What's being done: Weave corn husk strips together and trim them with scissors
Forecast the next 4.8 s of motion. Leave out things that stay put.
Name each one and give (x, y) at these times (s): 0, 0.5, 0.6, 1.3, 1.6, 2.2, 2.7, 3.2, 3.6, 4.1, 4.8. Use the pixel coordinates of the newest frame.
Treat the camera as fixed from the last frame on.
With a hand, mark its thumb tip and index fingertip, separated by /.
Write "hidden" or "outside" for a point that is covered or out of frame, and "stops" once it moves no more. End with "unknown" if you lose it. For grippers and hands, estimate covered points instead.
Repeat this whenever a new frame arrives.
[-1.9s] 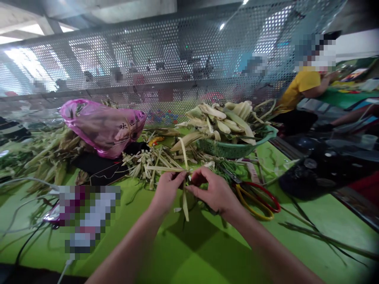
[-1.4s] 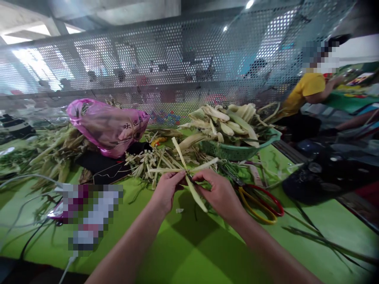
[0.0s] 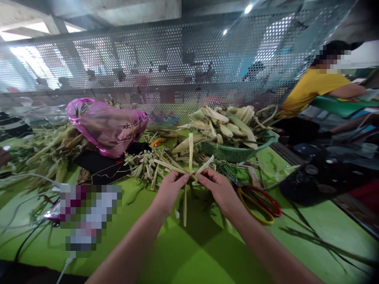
woven corn husk strips: (191, 176) (196, 180) (197, 180) (190, 177) (187, 178) (194, 183) (199, 188) (192, 178) (193, 178) (184, 178) (194, 177)
left hand: (190, 174)/(191, 175) (199, 180)/(200, 182) (200, 181)/(202, 180) (190, 173)/(191, 176) (188, 173)/(188, 178) (196, 185)/(197, 188) (205, 197)/(201, 202) (196, 179)/(193, 180) (194, 178)/(192, 178) (188, 173)/(188, 175) (193, 176)/(193, 175)
right hand: (197, 174)/(195, 177) (201, 172)/(199, 173) (200, 174)/(198, 173) (199, 174)/(200, 177) (192, 185)/(193, 189) (208, 170)/(205, 168) (199, 178)/(201, 181) (195, 181)/(196, 183) (196, 181)/(197, 185) (192, 190)/(183, 183) (201, 175)/(201, 175)

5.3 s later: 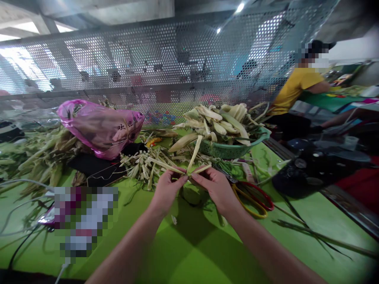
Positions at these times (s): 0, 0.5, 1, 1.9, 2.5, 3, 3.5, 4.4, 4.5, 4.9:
left hand: (187, 176)/(184, 171) (185, 176)/(183, 171) (187, 175)/(188, 172) (193, 187)/(192, 190) (193, 186)/(193, 189) (187, 187)/(185, 182) (185, 188)/(186, 181) (182, 177)/(184, 177) (182, 177)/(184, 177) (185, 182)/(185, 177)
right hand: (193, 174)/(193, 174) (195, 177)/(187, 176) (195, 174)/(196, 168) (191, 177)/(196, 175) (195, 176)/(193, 173) (195, 182)/(194, 186) (196, 181)/(194, 185) (197, 177)/(197, 180) stops

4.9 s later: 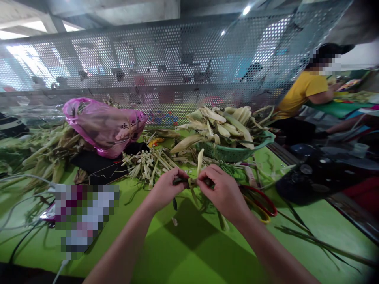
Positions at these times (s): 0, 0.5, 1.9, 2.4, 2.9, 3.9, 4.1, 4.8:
woven corn husk strips: (192, 181) (190, 178) (195, 174) (191, 180) (192, 179) (188, 176) (193, 179) (194, 182)
left hand: (187, 184)/(187, 179) (187, 182)/(188, 180) (184, 180)/(185, 183) (187, 182)/(189, 188) (189, 182)/(192, 185) (184, 178)/(183, 183) (189, 184)/(193, 187) (195, 184)/(199, 190)
right hand: (201, 180)/(202, 184) (198, 179)/(195, 177) (201, 175)/(204, 169) (196, 185)/(192, 175) (203, 174)/(199, 169) (200, 174)/(201, 180) (197, 176)/(194, 179) (199, 174)/(205, 180)

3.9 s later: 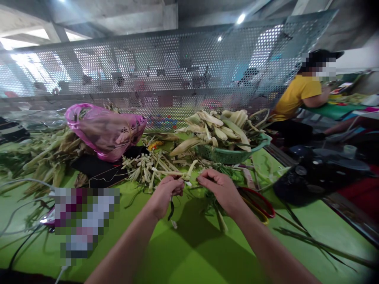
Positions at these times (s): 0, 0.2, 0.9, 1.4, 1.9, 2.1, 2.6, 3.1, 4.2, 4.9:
woven corn husk strips: (187, 178) (192, 182) (192, 185) (196, 191) (187, 179) (187, 179) (184, 177) (186, 179) (184, 180) (187, 181)
left hand: (183, 181)/(182, 185) (188, 186)/(192, 189) (194, 186)/(197, 193) (203, 202)/(206, 206) (187, 176)/(189, 180) (185, 175)/(187, 180) (184, 174)/(184, 176) (185, 174)/(185, 175) (184, 173)/(180, 181) (185, 174)/(187, 181)
right hand: (198, 177)/(200, 183) (195, 178)/(193, 182) (198, 176)/(204, 182) (193, 181)/(194, 183) (197, 178)/(197, 176) (196, 178)/(196, 179) (198, 176)/(201, 172) (185, 186)/(189, 188) (189, 183)/(188, 187) (194, 176)/(191, 176)

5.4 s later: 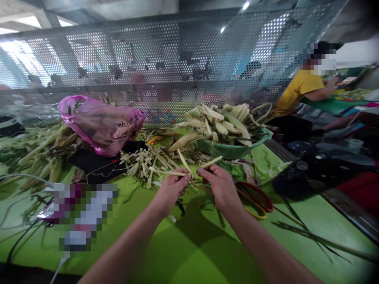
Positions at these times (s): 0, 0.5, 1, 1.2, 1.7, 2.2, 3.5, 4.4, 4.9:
woven corn husk strips: (192, 177) (191, 175) (195, 183) (195, 181) (185, 173) (183, 173) (195, 185) (179, 172) (179, 175)
left hand: (193, 175)/(191, 180) (194, 175)/(193, 179) (199, 184)/(202, 185) (197, 181)/(198, 183) (182, 169)/(184, 173) (182, 169)/(181, 175) (203, 185)/(202, 189) (178, 167)/(181, 173) (183, 173)/(181, 180)
right hand: (198, 168)/(198, 170) (198, 169)/(197, 171) (193, 173)/(198, 176) (195, 170)/(197, 171) (191, 176)/(191, 180) (190, 176)/(194, 184) (191, 176)/(195, 177) (183, 181)/(188, 186) (185, 184)/(181, 175)

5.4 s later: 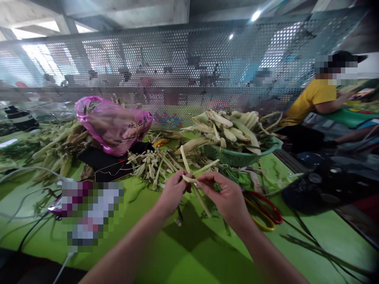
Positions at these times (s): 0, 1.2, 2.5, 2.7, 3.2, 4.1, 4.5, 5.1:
left hand: (193, 175)/(191, 182) (198, 180)/(199, 186) (201, 190)/(201, 192) (200, 188)/(204, 192) (195, 188)/(196, 189) (197, 187)/(189, 185) (195, 189)/(190, 185) (191, 192)/(190, 187)
right hand: (200, 183)/(198, 181) (201, 179)/(202, 180) (198, 181)/(205, 180) (199, 179)/(201, 173) (206, 177)/(201, 175) (203, 183)/(197, 183) (203, 185)/(195, 185) (202, 186)/(197, 188)

